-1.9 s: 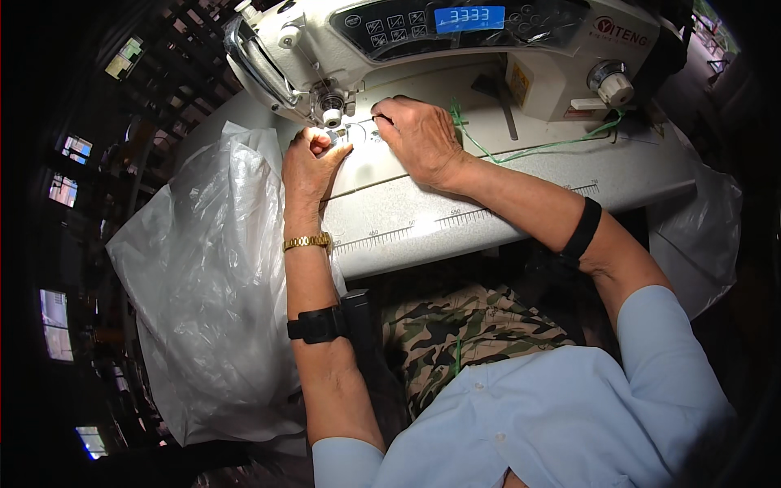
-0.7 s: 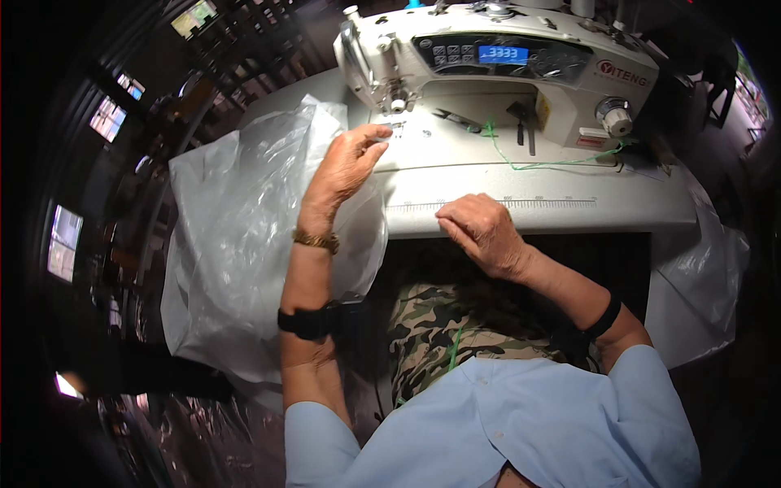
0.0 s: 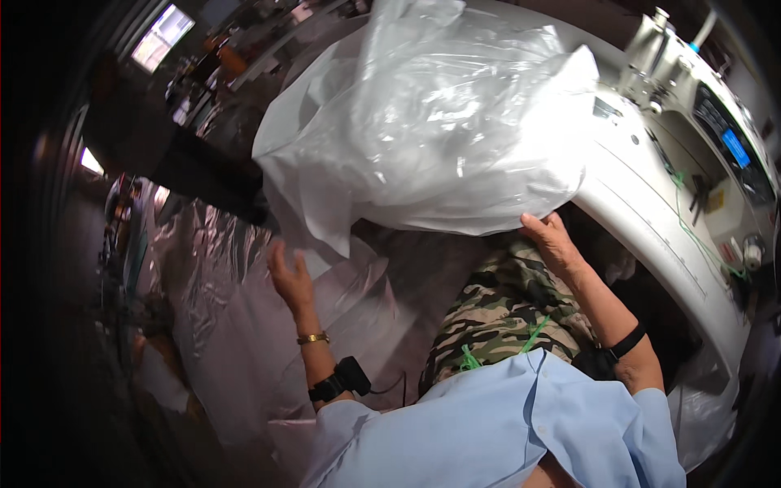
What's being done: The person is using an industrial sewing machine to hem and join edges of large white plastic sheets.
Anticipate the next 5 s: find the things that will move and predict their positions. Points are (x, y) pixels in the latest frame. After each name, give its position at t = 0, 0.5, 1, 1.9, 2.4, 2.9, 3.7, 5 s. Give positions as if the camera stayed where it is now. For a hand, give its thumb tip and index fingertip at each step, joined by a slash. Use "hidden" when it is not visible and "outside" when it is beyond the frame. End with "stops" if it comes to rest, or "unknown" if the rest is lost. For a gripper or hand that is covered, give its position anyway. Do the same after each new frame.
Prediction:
large glossy white plastic sheet: (433, 128) (430, 129) (427, 126) (409, 233) (239, 233) (223, 218) (320, 244) (335, 201)
left hand: (303, 250)/(287, 240) (339, 234)/(330, 233) (322, 272)/(295, 269) (487, 318)/(502, 267) (118, 149)/(117, 108) (111, 49)/(123, 35) (215, 80)/(188, 79) outside
right hand: (526, 213)/(519, 202) (530, 169)/(521, 169) (548, 127)/(548, 128) (414, 173)/(403, 175) (420, 140)/(403, 150) (353, 284)/(348, 256) (440, 200)/(454, 203) (438, 259)/(454, 258)

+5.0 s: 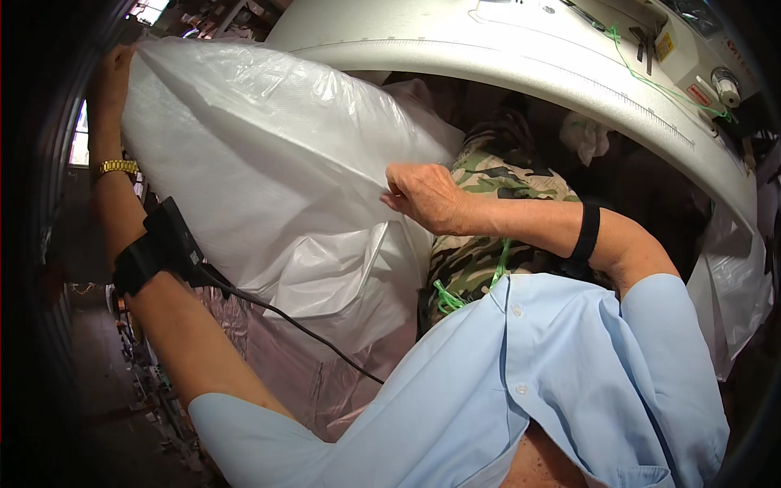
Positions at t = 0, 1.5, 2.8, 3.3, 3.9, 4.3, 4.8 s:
large glossy white plastic sheet: (287, 189) (375, 154) (596, 198) (589, 193) (574, 198) (601, 249) (540, 245)
smaller white woven plastic sheet: hidden hidden (752, 318) (752, 318) hidden (764, 304) (655, 297)
left hand: (135, 45)/(130, 53) (342, 17)/(332, 17) (627, 65)/(612, 48) (623, 64)/(608, 61) (608, 77)/(600, 63) (635, 161)/(629, 157) (617, 225)/(660, 228)
right hand: (384, 198)/(400, 190) (522, 146)/(527, 164) (716, 276)/(707, 280) unknown

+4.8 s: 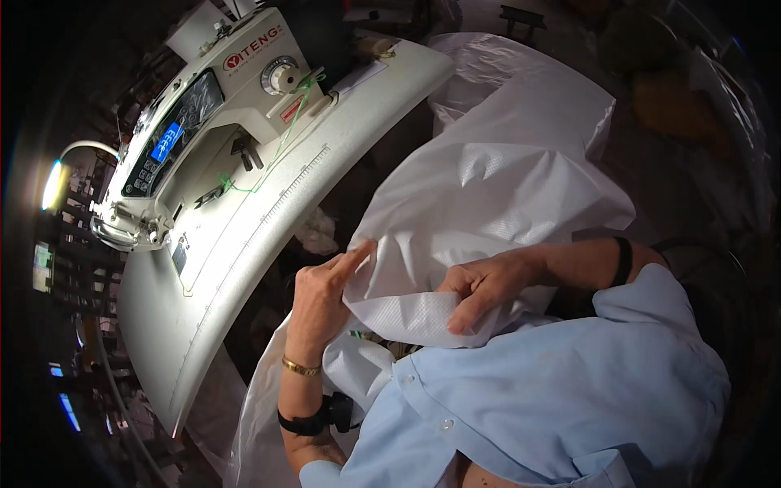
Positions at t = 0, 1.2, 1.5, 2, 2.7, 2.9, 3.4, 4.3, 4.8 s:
large glossy white plastic sheet: (330, 378) (284, 449) (288, 438) (329, 482) (316, 465) (312, 457) (311, 449) (293, 457) outside
smaller white woven plastic sheet: (482, 213) (305, 324) (312, 299) (289, 383) (254, 387) (242, 361) (242, 359) (232, 327) (225, 333)
left hand: (356, 284)/(368, 243) (203, 433)/(197, 423) (197, 399)/(189, 391) (161, 479)/(156, 472) (132, 434)/(130, 433) (138, 424)/(133, 420) (136, 422)/(132, 419) (158, 435)/(148, 440) outside
right hand: (454, 324)/(453, 330) (282, 345)/(276, 340) (241, 242)/(280, 233) (284, 377)/(273, 370) (250, 322)/(257, 330) (248, 253)/(254, 258) (272, 287)/(257, 283) (222, 210)/(234, 221) (197, 221)/(211, 226)

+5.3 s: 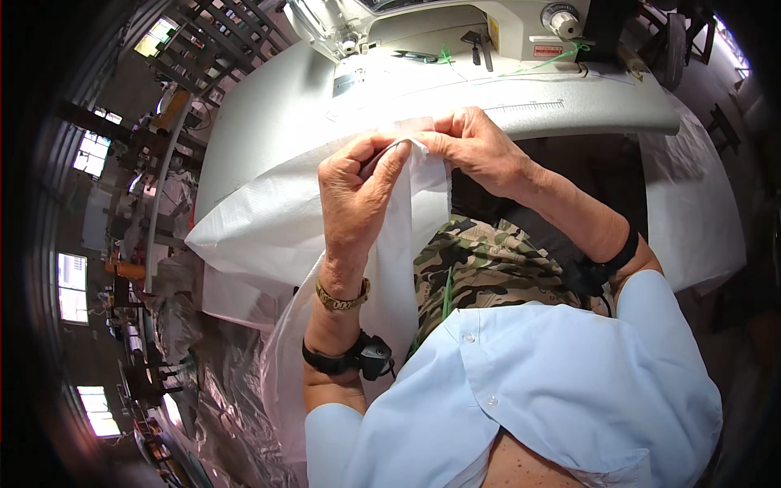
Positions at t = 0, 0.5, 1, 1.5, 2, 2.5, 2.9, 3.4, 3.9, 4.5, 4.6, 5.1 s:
large glossy white plastic sheet: (384, 299) (382, 305) (376, 313) (355, 298) (328, 305) (334, 300) (343, 294) (336, 298) (324, 297) (331, 284) (326, 287) (320, 306)
smaller white woven plastic sheet: (281, 213) (276, 225) (276, 230) (249, 219) (213, 219) (221, 221) (232, 232) (346, 183) (341, 191) (343, 184) (339, 186) (324, 201)
left hand: (408, 145)/(408, 144) (401, 147)/(406, 152) (395, 148)/(402, 152) (345, 204)/(341, 207) (298, 178)/(291, 182) (318, 183)/(312, 155) (355, 169)/(326, 159) (290, 145)/(289, 155) (274, 146)/(277, 161) (278, 138)/(282, 157) (272, 143)/(276, 158) (233, 143)/(241, 151)
right hand: (413, 139)/(407, 153) (416, 152)/(423, 160) (397, 164)/(408, 167) (405, 133)/(431, 147) (421, 153)/(425, 151) (400, 140)/(416, 140) (370, 160)/(386, 153) (361, 204)/(359, 199) (329, 285)/(299, 263) (307, 279)/(284, 246) (314, 276)/(293, 260) (383, 279)/(394, 268)

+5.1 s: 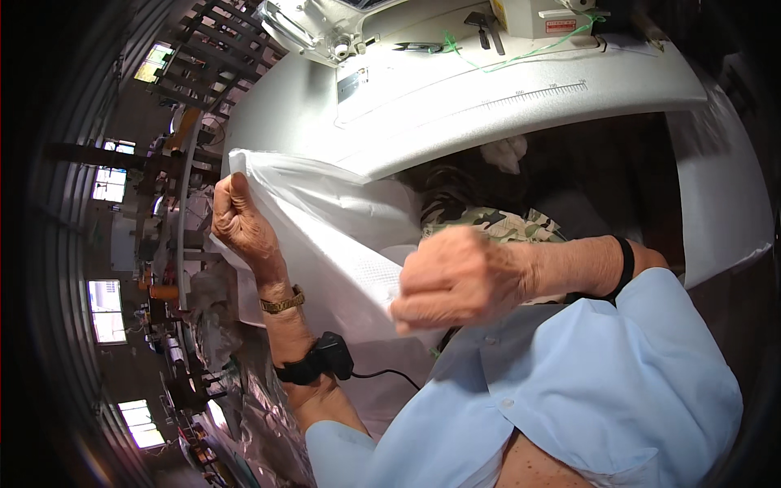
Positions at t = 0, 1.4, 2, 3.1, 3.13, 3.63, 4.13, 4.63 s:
large glossy white plastic sheet: (348, 323) (364, 288) (358, 292) (439, 260) (438, 259) (434, 258) (438, 267) (421, 266)
smaller white woven plastic sheet: (336, 226) (338, 184) (319, 198) (314, 186) (313, 187) (306, 191) (306, 201) (293, 217)
left hand: (236, 175)/(247, 179) (259, 182)/(270, 181) (218, 188)/(225, 185) (424, 148)/(425, 153) (424, 149)/(424, 152) (427, 136)/(430, 153) (430, 132)/(429, 163) (406, 124)/(410, 140)
right hand: (403, 304)/(413, 291) (373, 180)/(391, 185) (365, 210)/(368, 201) (437, 144)/(461, 171) (437, 144)/(461, 171) (441, 143)/(465, 153) (463, 165)/(443, 134) (458, 160)/(457, 134)

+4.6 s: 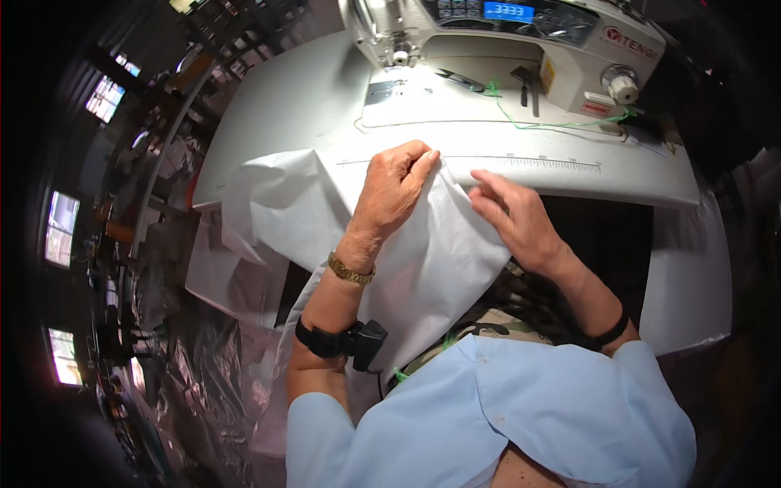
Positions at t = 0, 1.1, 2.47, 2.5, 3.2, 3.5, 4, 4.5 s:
large glossy white plastic sheet: (409, 293) (387, 263) (395, 262) (395, 262) (391, 268) (382, 265) (377, 235) (385, 225)
smaller white woven plastic sheet: (293, 205) (273, 207) (301, 185) (300, 184) (288, 207) (276, 217) (260, 207) (267, 203)
left hand: (438, 153)/(434, 169) (369, 98)/(411, 141) (443, 182)/(437, 170) (445, 180)/(437, 167) (433, 149)/(431, 163) (425, 130)/(413, 153) (399, 95)/(383, 101) (397, 101)/(390, 102)
right hand: (475, 203)/(478, 178) (431, 154)/(434, 166) (467, 170)/(462, 154) (466, 170)/(461, 154) (456, 183)/(449, 137) (443, 173)/(435, 125) (426, 114)/(419, 108) (416, 121)/(412, 115)

